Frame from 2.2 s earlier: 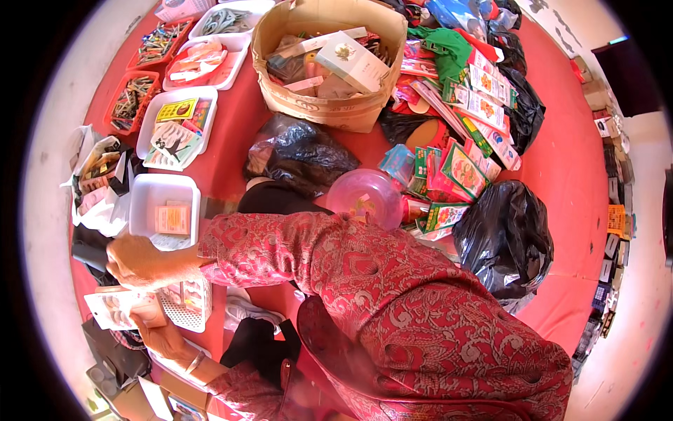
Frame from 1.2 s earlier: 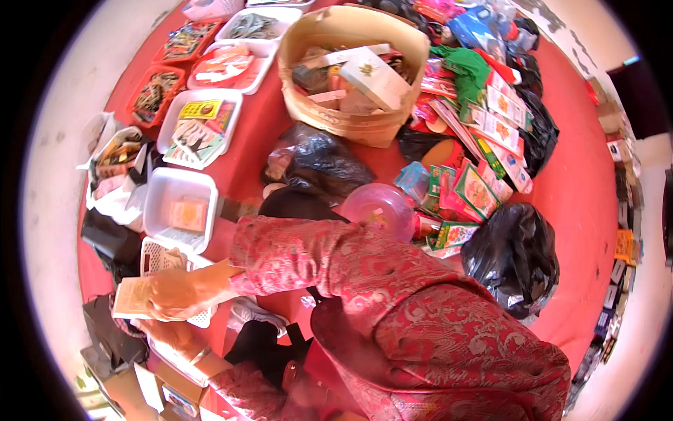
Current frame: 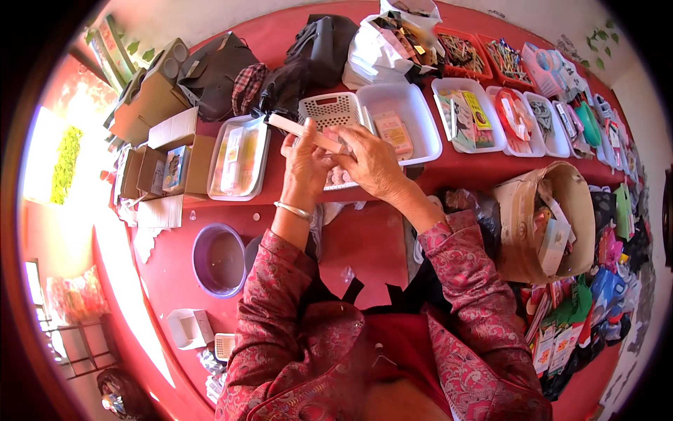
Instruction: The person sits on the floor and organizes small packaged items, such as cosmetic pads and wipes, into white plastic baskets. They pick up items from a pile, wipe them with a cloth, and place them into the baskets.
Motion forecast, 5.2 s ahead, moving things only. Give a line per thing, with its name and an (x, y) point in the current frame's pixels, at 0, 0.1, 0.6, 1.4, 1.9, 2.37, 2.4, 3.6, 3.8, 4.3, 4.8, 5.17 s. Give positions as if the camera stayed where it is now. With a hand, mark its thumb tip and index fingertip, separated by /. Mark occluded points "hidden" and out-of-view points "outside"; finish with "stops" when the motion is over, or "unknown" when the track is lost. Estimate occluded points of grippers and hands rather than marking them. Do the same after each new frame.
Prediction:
pale pink false eyelash box: (305, 134) (308, 126) (336, 109) (332, 123) stops
crumpled white wiping cloth: hidden hidden hidden hidden hidden hidden hidden (416, 148) (404, 133) (406, 164) (413, 162) (394, 139)
coral pink false eyelash box: (393, 134) (393, 134) (393, 134) (393, 134) (393, 134) (393, 131) (393, 131) (353, 129) (373, 138) (371, 141) (375, 145) (383, 152)
left hand: (309, 123)/(297, 126) (305, 123)/(300, 129) (282, 151)/(270, 147) (303, 162)/(300, 151) (316, 163)/(318, 151) (325, 160)/(331, 150) (326, 160)/(332, 150) (338, 132)/(354, 131) (357, 136)/(371, 137) (358, 133)/(362, 127) (385, 180)/(377, 127) (390, 178)/(376, 126)
right hand: (335, 157)/(337, 130) (341, 144)/(344, 129) (365, 106)/(367, 107) (331, 138)/(332, 129) (329, 130)/(335, 132) (397, 145)/(403, 139) (396, 146)/(403, 139) (406, 114)/(405, 120) (396, 114)/(401, 116) (385, 132)/(390, 130) (388, 131)/(383, 124) (397, 105)/(399, 107)

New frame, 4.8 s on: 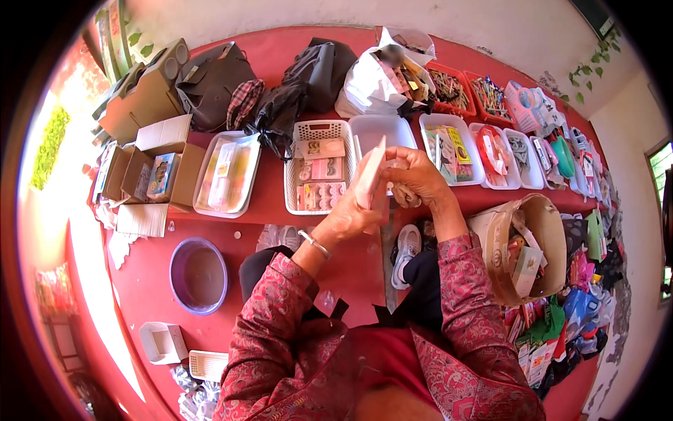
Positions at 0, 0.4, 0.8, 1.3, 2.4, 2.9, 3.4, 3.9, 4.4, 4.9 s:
crumpled white wiping cloth: (405, 194) (391, 172) (381, 176) (422, 160) (361, 152) (405, 199) (407, 158) (378, 147) (388, 152) (417, 149)
coral pink false eyelash box: (371, 177) (382, 182) (382, 191) (389, 185) (360, 179) (339, 160) (350, 162) (365, 183) (376, 175) (356, 174)
left hand: (379, 209)/(374, 159) (381, 208)/(373, 159) (380, 200)/(368, 163) (377, 201)/(361, 163) (385, 195)/(350, 158) (365, 175)/(322, 147) (360, 180)/(329, 150) (376, 194)/(351, 153) (378, 197)/(354, 156) (375, 194)/(360, 156)
right hand: (385, 164)/(380, 158) (397, 142)/(397, 143) (384, 149)/(388, 148) (447, 120)/(436, 130) (371, 161)/(369, 141) (408, 182)/(400, 178) (423, 140)/(403, 134) (380, 148)/(385, 138) (387, 148)/(386, 139) (421, 120)/(417, 128)

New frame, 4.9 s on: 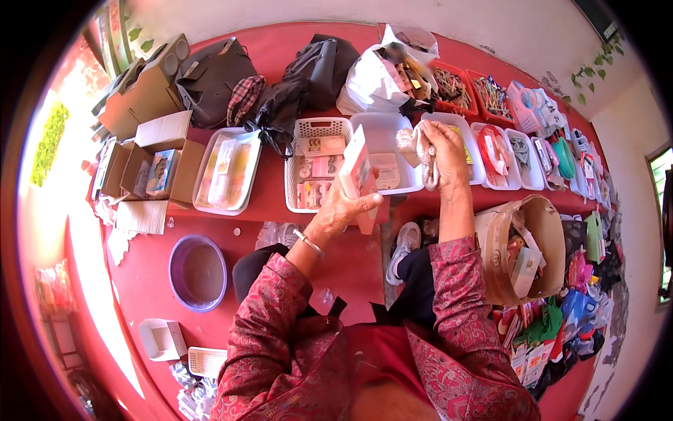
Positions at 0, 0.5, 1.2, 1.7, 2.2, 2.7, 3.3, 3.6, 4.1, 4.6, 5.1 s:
crumpled white wiping cloth: (420, 151) (375, 205) (380, 157) (388, 201) (379, 209) (351, 187) (410, 163) (346, 188) (391, 198) (378, 210) (430, 160)
coral pink false eyelash box: (359, 177) (334, 174) (364, 174) (343, 151) (332, 157) (351, 159) (346, 168) (347, 167) (343, 160) (365, 171) (375, 173)
left hand: (377, 195)/(362, 156) (319, 151)/(332, 152) (341, 172)/(357, 170) (308, 151)/(342, 147) (316, 148)/(342, 145) (348, 170)/(357, 166) (333, 166)/(347, 165) (332, 169)/(346, 162) (330, 159)/(341, 157) (344, 163)/(369, 160) (363, 176)/(371, 158)
right hand: (424, 121)/(419, 129) (355, 207)/(352, 178) (369, 149)/(375, 148) (374, 165)/(364, 168) (374, 169)/(361, 178) (361, 179)/(357, 167) (421, 132)/(414, 133) (354, 187)/(353, 179) (373, 168)/(373, 164) (356, 184)/(357, 185) (423, 133)/(425, 129)

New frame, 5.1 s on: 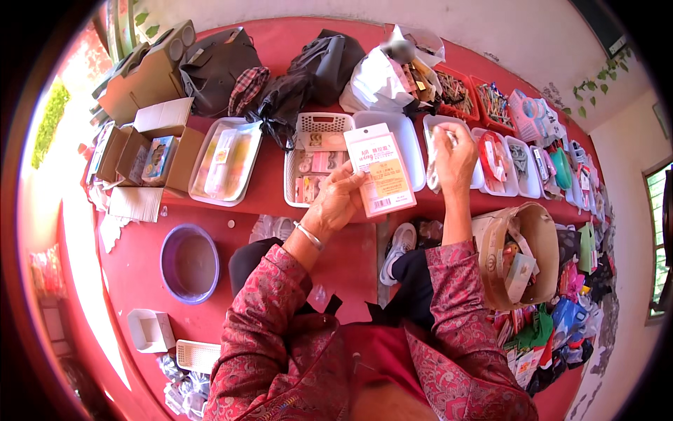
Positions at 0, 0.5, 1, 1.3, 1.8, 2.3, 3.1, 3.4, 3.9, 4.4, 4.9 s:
crumpled white wiping cloth: (435, 160) (440, 160) (380, 176) (426, 184) (360, 208) (400, 201) (407, 209) (394, 183) (418, 221) (397, 219) (370, 178)
coral pink false eyelash box: (380, 169) (386, 175) (368, 158) (366, 143) (351, 154) (356, 163) (364, 168) (348, 169) (389, 185) (374, 175) (355, 141)
left hand: (368, 172)/(376, 154) (373, 179)/(384, 165) (363, 170)/(367, 151) (355, 152)/(358, 132) (355, 147)/(363, 143) (336, 153)/(361, 153) (355, 172)/(369, 173) (347, 169)/(355, 163) (382, 190)/(387, 190) (382, 199)/(376, 182) (369, 212)/(352, 191)
right hand: (430, 132)/(432, 129) (443, 128)/(446, 128) (377, 177)/(374, 171) (425, 146)/(413, 147) (361, 201)/(360, 193) (395, 167)/(391, 181) (390, 175)/(388, 183) (394, 165)/(399, 165) (399, 195)/(396, 197) (371, 202)/(385, 175) (356, 164)/(367, 134)

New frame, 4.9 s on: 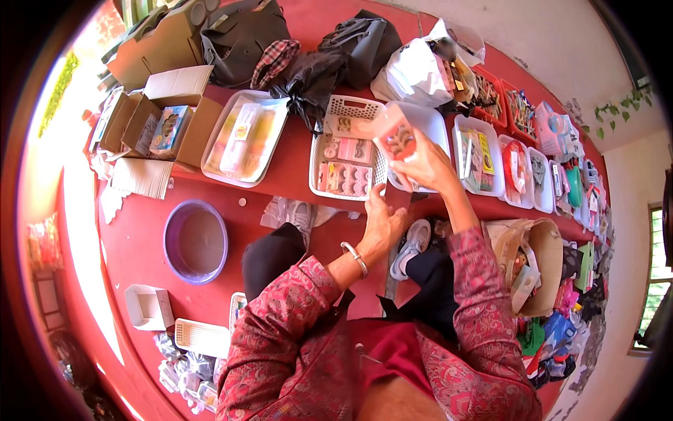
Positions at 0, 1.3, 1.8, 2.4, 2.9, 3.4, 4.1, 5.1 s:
crumpled white wiping cloth: (407, 179) hidden hidden (430, 161) (477, 140) (488, 220) (451, 193) (477, 191)
coral pink false eyelash box: (395, 137) (353, 125) stops
round-topped clear eyelash pack: (422, 160) (422, 160) (422, 160) (429, 159) (487, 134) (445, 189) (472, 201) (475, 231)
left hand: (399, 212)/(384, 188) (388, 231)/(385, 211) (404, 241)/(404, 232) (406, 239)/(407, 232) (403, 156)/(420, 167) (398, 147)/(413, 137) (417, 155)/(439, 154) (430, 179)/(444, 178)
right hand: (396, 163)/(410, 133) (375, 118)/(374, 117) (410, 167)/(410, 142) (423, 158)/(423, 147) (475, 138)/(478, 132) (492, 211)/(497, 207) (458, 213)/(463, 179) (470, 182)/(464, 175)

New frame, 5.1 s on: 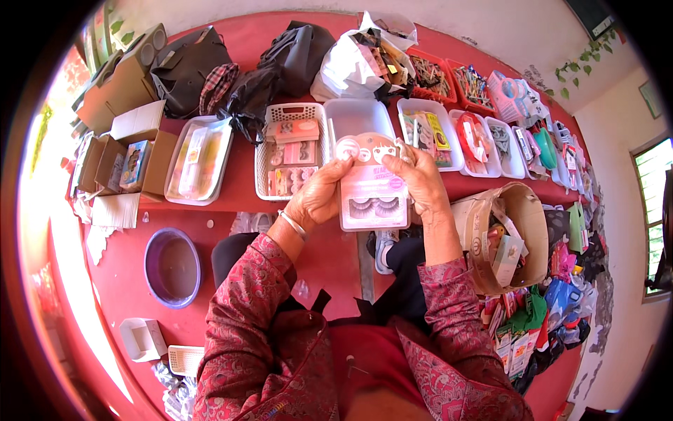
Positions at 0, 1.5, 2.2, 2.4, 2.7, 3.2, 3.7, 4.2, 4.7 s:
crumpled white wiping cloth: (405, 156) (417, 175) (402, 198) (402, 198) (400, 198) (412, 170) (329, 191) (420, 187) (414, 180)
round-topped clear eyelash pack: (373, 182) (377, 151) (373, 149) (373, 150) (373, 149) (374, 146) (336, 145) (334, 158) (346, 167)
left hand: (348, 154)/(369, 152) (360, 178)/(365, 166) (358, 177)/(364, 166) (359, 177)/(366, 165) (358, 176)/(364, 165) (362, 176)/(365, 157) (313, 143)/(354, 142) (272, 138)/(357, 126) (282, 141)/(366, 138)
right hand: (393, 148)/(390, 144) (435, 138)/(413, 139) (392, 155)/(389, 145) (395, 155)/(391, 151) (392, 158)/(389, 148) (395, 157)/(393, 145) (333, 195)/(337, 174) (435, 170)/(423, 171) (419, 169)/(409, 157)

